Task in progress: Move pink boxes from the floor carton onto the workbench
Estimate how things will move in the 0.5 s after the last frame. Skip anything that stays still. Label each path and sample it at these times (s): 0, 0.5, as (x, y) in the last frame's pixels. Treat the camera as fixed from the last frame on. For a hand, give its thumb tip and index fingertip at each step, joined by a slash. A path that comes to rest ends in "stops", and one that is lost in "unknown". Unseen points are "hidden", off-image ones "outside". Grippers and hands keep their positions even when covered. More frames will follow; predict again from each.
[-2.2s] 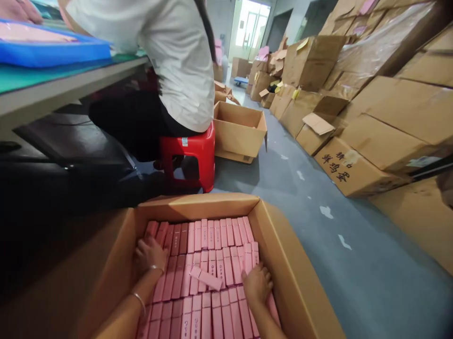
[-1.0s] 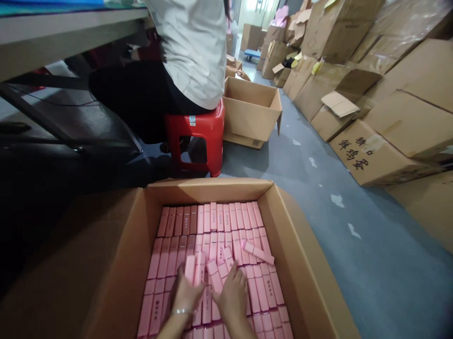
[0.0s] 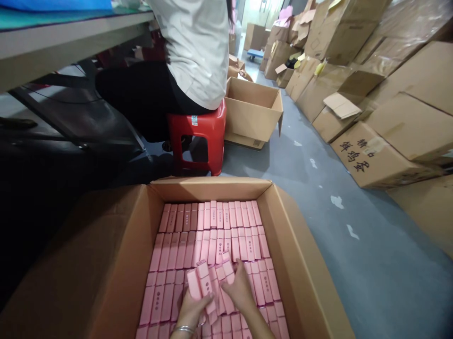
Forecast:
left hand: (215, 290)/(204, 283) (221, 300)/(203, 280)
right hand: (223, 281)/(235, 260) (225, 286)/(235, 273)

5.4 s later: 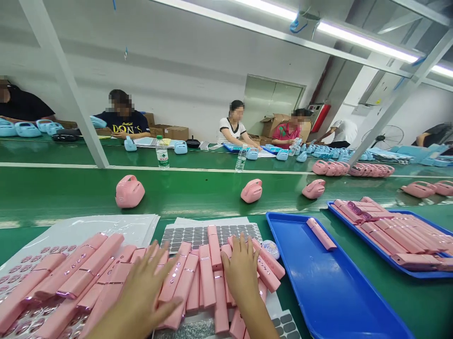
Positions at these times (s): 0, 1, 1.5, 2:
bunch of pink boxes: (216, 275) (229, 274) hidden hidden
right hand: (228, 250)/(233, 237) outside outside outside

